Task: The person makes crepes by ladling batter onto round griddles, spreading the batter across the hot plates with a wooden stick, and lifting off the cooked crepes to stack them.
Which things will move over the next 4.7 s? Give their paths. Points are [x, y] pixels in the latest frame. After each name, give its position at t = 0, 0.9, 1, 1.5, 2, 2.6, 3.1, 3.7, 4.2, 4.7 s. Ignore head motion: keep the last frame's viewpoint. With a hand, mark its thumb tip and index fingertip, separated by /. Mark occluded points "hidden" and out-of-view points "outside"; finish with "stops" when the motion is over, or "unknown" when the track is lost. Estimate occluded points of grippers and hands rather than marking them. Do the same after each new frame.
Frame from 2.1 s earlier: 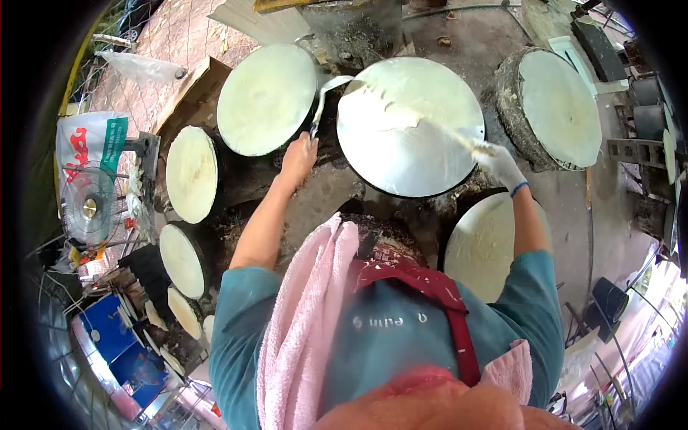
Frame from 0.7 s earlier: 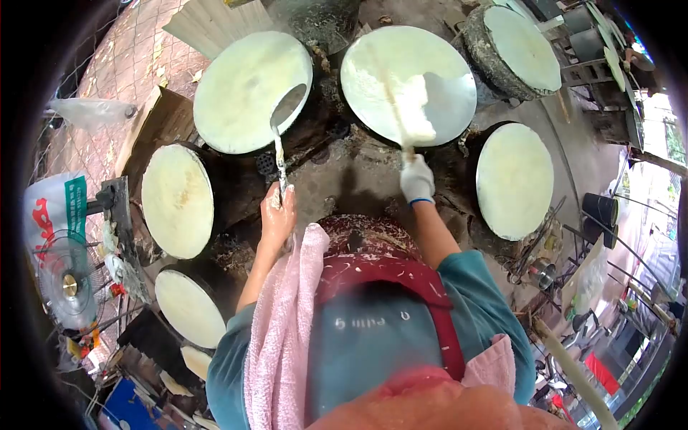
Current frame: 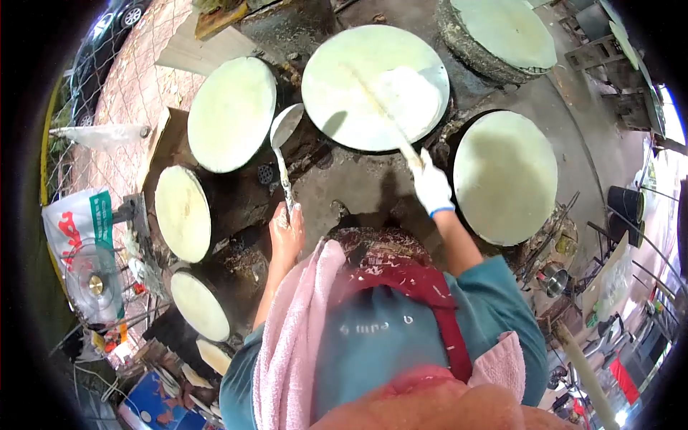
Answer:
metal ladle: [282, 159] [327, 114] [348, 82] [364, 87] [323, 109] [193, 256] [176, 330] [237, 395] outside outside
long wooden spreading stick: [387, 118] [439, 112] [441, 113] [397, 114] [433, 140] [287, 179] [185, 189] [117, 269] [204, 422] [227, 402]
large round crepe: [182, 213] [182, 213] [182, 213] [182, 213] [182, 213] [182, 213] [182, 213] [166, 248] [209, 387] [276, 382]
left hand: [298, 205]/[299, 215] [334, 141]/[332, 154] [352, 104]/[351, 116] [367, 108]/[366, 114] [304, 133]/[310, 142] [201, 271]/[209, 271] [187, 340]/[188, 335] [253, 402]/[244, 397] outside/[334, 428] outside
right hand: [421, 156]/[431, 151] [442, 156]/[438, 157] [445, 153]/[443, 157] [399, 170]/[393, 167] [433, 157]/[427, 159] [343, 204]/[343, 185] [205, 192]/[208, 176] [140, 249]/[134, 244] [205, 411]/[201, 413] [239, 393]/[236, 390]

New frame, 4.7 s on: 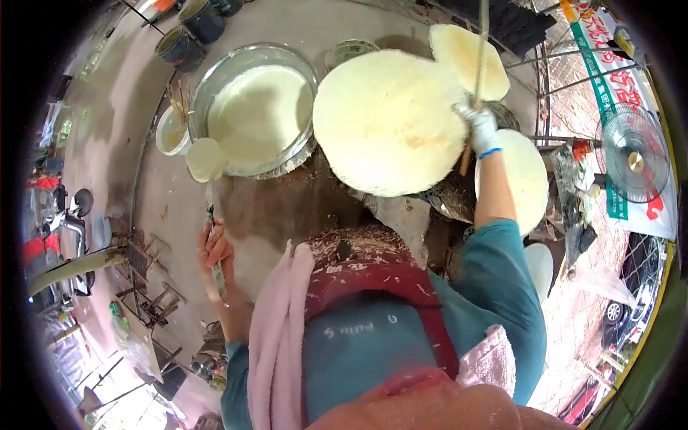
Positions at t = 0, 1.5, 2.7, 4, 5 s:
metal ladle: [210, 196] [264, 125] [221, 128] [263, 105] [221, 143]
long wooden spreading stick: [480, 70] hidden [358, 122] [269, 124] [237, 174]
large round crepe: [389, 121] [493, 25] [473, 66] stops
dark greasy wiping rag: hidden hidden hidden [546, 190] [428, 76]
left hand: [203, 224]/[216, 220] [251, 157]/[268, 149] [275, 129]/[289, 129] [256, 134]/[265, 132] [211, 171]/[222, 167]
right hand: [459, 107]/[463, 100] [516, 3]/outside [309, 129]/[304, 121] [555, 199]/[551, 189] [423, 79]/[424, 72]

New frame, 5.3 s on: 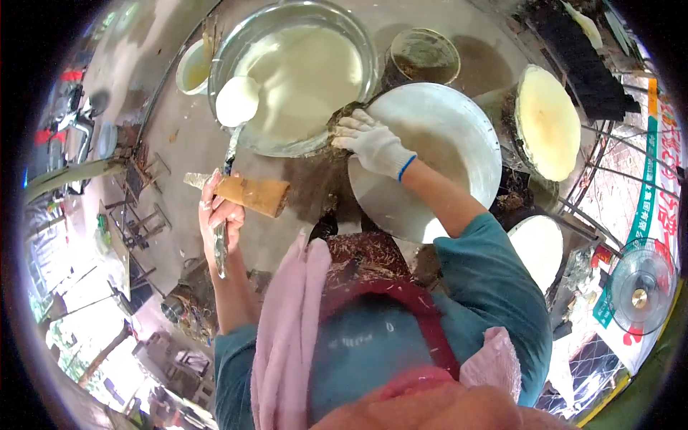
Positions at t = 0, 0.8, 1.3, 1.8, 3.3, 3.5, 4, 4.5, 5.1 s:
metal ladle: [232, 145] [228, 137] [283, 120] [370, 188] [309, 209] [288, 180] [295, 115] [287, 129] [156, 150]
long wooden spreading stick: [237, 189] [226, 163] [278, 116] [362, 181] [314, 222] [256, 226] [378, 156] [320, 188] [296, 221]
dark greasy wiping rag: [346, 120] [368, 229] [478, 343] [526, 344] [549, 296] hidden hidden hidden hidden
left hand: [208, 180]/[232, 177] [202, 149]/[201, 160] [256, 123]/[278, 120] [352, 191]/[348, 200] [299, 212]/[302, 226] [283, 192]/[282, 209] [267, 129]/[266, 127] [273, 144]/[269, 153] [155, 173]/[168, 188]
right hand: [365, 130]/[352, 120] [358, 241]/[371, 227] [461, 353]/[474, 349] [518, 345]/[527, 339] [542, 306]/[556, 287] [345, 280]/[347, 251] [330, 221]/[346, 218] [298, 254]/[316, 247] [275, 299]/[295, 289]

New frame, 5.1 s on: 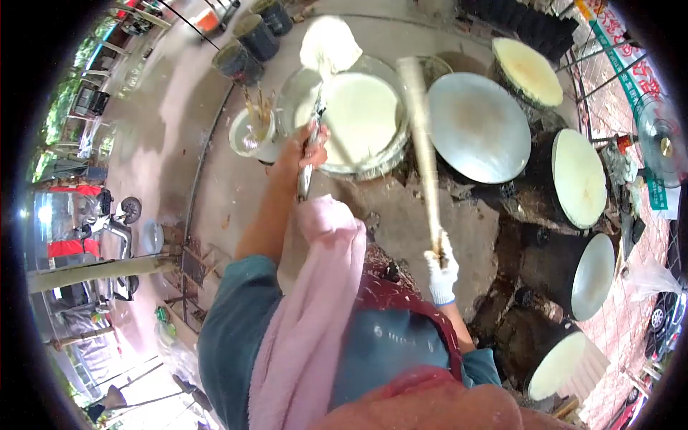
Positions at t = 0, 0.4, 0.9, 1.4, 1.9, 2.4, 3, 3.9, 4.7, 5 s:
metal ladle: [320, 97] [349, 54] [507, 104] [477, 67] [416, 59] [400, 87] [410, 101] [412, 108] [447, 148] [357, 98]
long wooden spreading stick: [426, 161] [485, 159] [539, 149] [511, 132] [509, 138] [492, 117] [505, 107] [490, 126] [502, 152] [434, 127]
left hand: [313, 121]/[326, 133] [354, 66]/[359, 77] [505, 105]/[508, 117] [478, 101]/[475, 96] [416, 88]/[416, 94] [407, 111]/[407, 119] [421, 127]/[421, 136] [418, 125]/[410, 127] [432, 168]/[424, 167] [358, 145]/[355, 135]
right hand: [426, 251]/[441, 232] [460, 221]/[476, 215] [523, 199]/[534, 195] [507, 171]/[508, 171] [506, 167]/[505, 169] [507, 156]/[504, 158] [528, 141]/[523, 140] [525, 147]/[520, 147] [503, 182]/[493, 183] [426, 148]/[424, 151]

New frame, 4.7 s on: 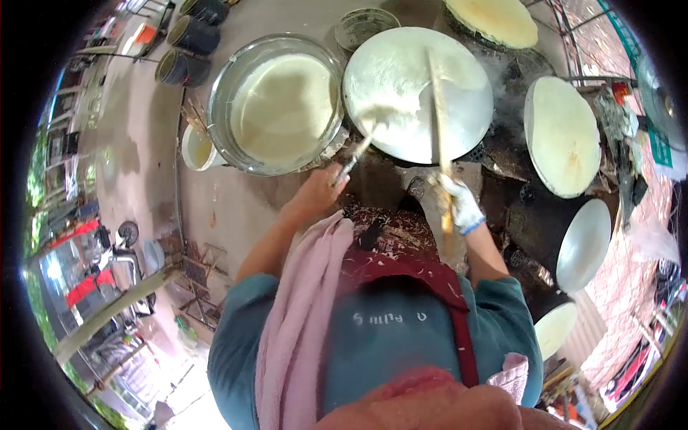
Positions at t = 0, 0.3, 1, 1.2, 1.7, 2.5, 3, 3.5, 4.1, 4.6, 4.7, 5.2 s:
metal ladle: [361, 148] [250, 121] [269, 174] [290, 181] [313, 176] [383, 106] [402, 129] [385, 108] [472, 120] [465, 83] [460, 71] [445, 34]
long wooden spreading stick: [441, 134] [356, 113] [446, 114] [431, 157] [458, 90] [482, 150] [435, 162] [442, 151] [539, 99] hidden hidden [549, 29]
large round crepe: [563, 137] [563, 137] [563, 137] [563, 137] [563, 137] [563, 137] [563, 137] [563, 137] [563, 137] [598, 66] [586, 34] [486, 10]
left hand: [343, 181]/[337, 178] [264, 172]/[260, 160] [283, 200]/[284, 211] [306, 209]/[307, 222] [328, 214]/[329, 224] [389, 127]/[383, 132] [404, 131]/[407, 132] [361, 129]/[379, 133] [447, 137]/[470, 145] [451, 103]/[467, 111] [449, 90]/[464, 99] [440, 51]/[455, 61]
right hand: [442, 176]/[432, 175] [350, 142]/[350, 143] [443, 167]/[447, 174] [445, 188]/[453, 189] [491, 143]/[499, 131] [486, 183]/[481, 181] [439, 189]/[438, 182] [446, 182]/[448, 175] [554, 129]/[558, 124] [621, 39]/[612, 26] unknown

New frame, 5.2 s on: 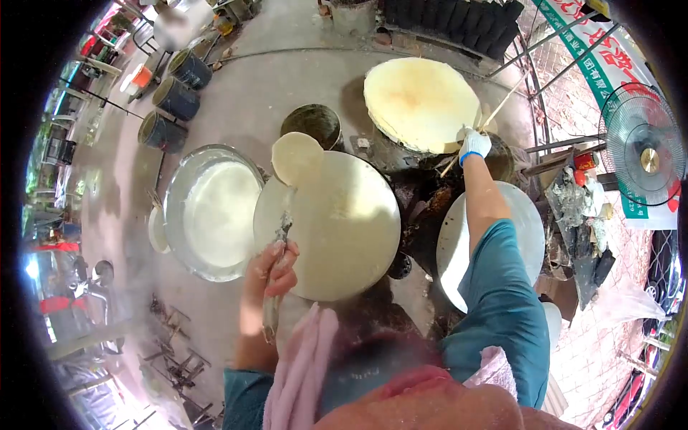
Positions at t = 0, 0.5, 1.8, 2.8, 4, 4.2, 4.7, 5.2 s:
metal ladle: [287, 215] [440, 263] [576, 323] [538, 332] [538, 323] [523, 336] [525, 354] [493, 324]
long wooden spreading stick: [489, 118] [534, 196] [528, 380] [540, 371] [542, 358] [524, 374] [514, 365] [499, 365]
left hand: [276, 242]/[293, 250] [421, 294]/[425, 307] [550, 346]/[549, 342] [522, 349]/[513, 352] [517, 337]/[514, 331] [500, 351]/[498, 345] [498, 372]/[496, 364] [468, 344]/[465, 339]
right hand: [466, 124]/[472, 125] [511, 229]/[517, 217] [503, 393]/[501, 389] [520, 393]/[516, 390] [532, 385]/[533, 378] [519, 392]/[515, 391] [498, 374]/[493, 368] [484, 374]/[476, 372]

